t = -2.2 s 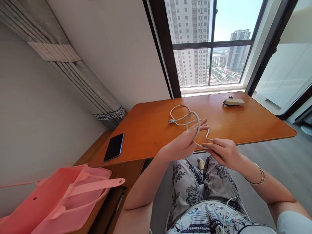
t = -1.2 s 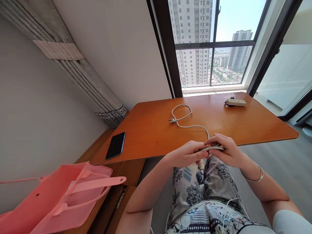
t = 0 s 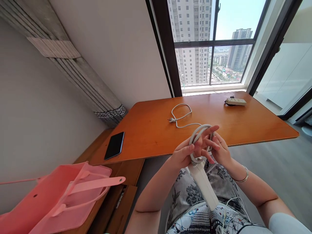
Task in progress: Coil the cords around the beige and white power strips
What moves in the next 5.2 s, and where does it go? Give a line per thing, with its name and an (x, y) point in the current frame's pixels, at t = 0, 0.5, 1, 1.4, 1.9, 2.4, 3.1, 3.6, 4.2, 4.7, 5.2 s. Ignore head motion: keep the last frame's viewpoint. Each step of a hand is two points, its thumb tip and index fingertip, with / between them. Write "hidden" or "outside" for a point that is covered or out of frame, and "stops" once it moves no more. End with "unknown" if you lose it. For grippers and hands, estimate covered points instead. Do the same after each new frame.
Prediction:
white power strip with cord: (202, 182) (195, 169) (191, 149) (189, 163) (181, 186) (184, 189) (189, 187) (195, 166) (193, 150) (193, 172) (181, 183)
left hand: (194, 146)/(196, 151) (160, 137)/(182, 137) (187, 141)/(190, 142) (204, 147)/(211, 137) (203, 164)/(209, 182) (193, 158)/(195, 157) (189, 144)/(192, 149) (166, 127)/(176, 134) (186, 133)/(189, 131) (199, 144)/(207, 145) (207, 170)/(209, 172)
right hand: (213, 136)/(205, 141) (210, 138)/(207, 133) (203, 145)/(198, 144) (202, 155)/(198, 145) (209, 165)/(200, 150) (216, 140)/(207, 143) (210, 133)/(205, 139) (197, 150)/(194, 141) (204, 149)/(200, 148) (197, 155)/(197, 141) (202, 162)/(199, 148)

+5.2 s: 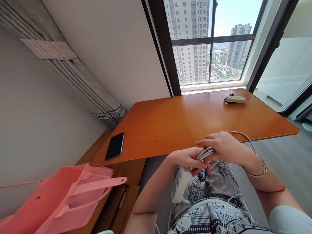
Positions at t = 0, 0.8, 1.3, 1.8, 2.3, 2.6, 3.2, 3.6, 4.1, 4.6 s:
white power strip with cord: (181, 183) (186, 186) (194, 183) (191, 188) (193, 160) (187, 147) (194, 166) (191, 180) stops
left hand: (208, 169)/(210, 171) (189, 151)/(190, 147) (190, 149)/(191, 147) (185, 146)/(188, 152) (166, 133)/(170, 135) (169, 130)/(169, 132) (198, 142)/(203, 145) (199, 150)/(203, 153) (181, 137)/(184, 144) (176, 137)/(180, 143)
right hand: (202, 161)/(199, 147) (212, 142)/(202, 140) (212, 133)/(206, 139) (213, 140)/(204, 143) (203, 153)/(200, 145) (212, 144)/(207, 141) (199, 152)/(196, 147) (199, 144)/(196, 136) (211, 136)/(200, 138) (204, 142)/(205, 144)

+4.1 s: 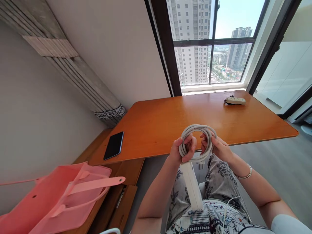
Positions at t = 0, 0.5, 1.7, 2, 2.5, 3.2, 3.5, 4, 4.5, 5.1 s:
white power strip with cord: (192, 184) (190, 182) (198, 174) (196, 167) (196, 165) (191, 171) (196, 176) (199, 179) (199, 161) (199, 161)
left hand: (181, 137)/(184, 144) (177, 137)/(180, 143) (203, 145)/(199, 152) (207, 149)/(205, 151) (205, 145)/(203, 148) (179, 134)/(177, 141) (192, 141)/(188, 145) (192, 139)/(193, 141) (203, 148)/(202, 145) (190, 139)/(189, 136)
right hand: (211, 137)/(200, 138) (204, 143)/(205, 145) (203, 143)/(205, 142) (204, 144)/(205, 138) (203, 144)/(206, 156) (214, 157)/(220, 160) (209, 149)/(202, 138) (210, 136)/(206, 140) (213, 132)/(210, 136) (210, 135)/(209, 137)

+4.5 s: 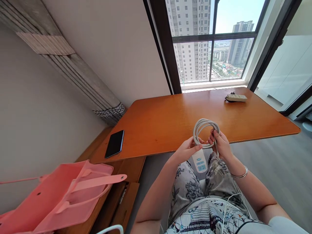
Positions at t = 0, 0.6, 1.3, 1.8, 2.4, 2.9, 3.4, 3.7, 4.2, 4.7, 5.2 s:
white power strip with cord: (199, 159) (199, 159) (212, 152) (205, 140) (206, 135) (224, 125) (245, 113) (250, 110) (246, 107) stops
left hand: (204, 146)/(203, 143) (190, 137)/(189, 134) (206, 145)/(198, 135) (198, 137)/(192, 135) (204, 137)/(194, 136) (211, 143)/(201, 134) (195, 138)/(193, 132) (196, 139)/(196, 135) (195, 139)/(195, 136) (192, 138)/(193, 136) (190, 122)/(190, 121)
right hand: (214, 130)/(211, 134) (211, 133)/(210, 135) (214, 133)/(208, 134) (211, 144)/(209, 138) (212, 143)/(202, 135) (230, 121)/(226, 121) unknown

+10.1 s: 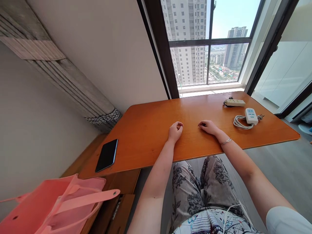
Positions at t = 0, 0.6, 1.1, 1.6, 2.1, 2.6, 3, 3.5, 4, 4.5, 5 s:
white power strip with cord: (251, 116) (251, 116) (251, 116) (251, 116) (251, 116) (251, 116) (251, 116) (252, 115) (214, 109) (196, 111) (198, 112)
left hand: (182, 126)/(183, 126) (182, 126)/(183, 126) (182, 127)/(183, 127) (183, 127)/(184, 127) (183, 127)/(184, 127) (183, 127)/(185, 127) (184, 127)/(185, 127) (184, 127)/(185, 127) (184, 126)/(185, 126) (181, 120)/(184, 118) (185, 124)/(182, 117)
right hand: (200, 126)/(198, 127) (199, 127)/(198, 126) (200, 127)/(198, 127) (200, 127)/(198, 127) (199, 127)/(198, 127) (232, 112)/(235, 106) (251, 119)/(260, 121) (245, 123)/(253, 122) (213, 121)/(218, 116) (196, 122)/(201, 119) (197, 122)/(201, 121)

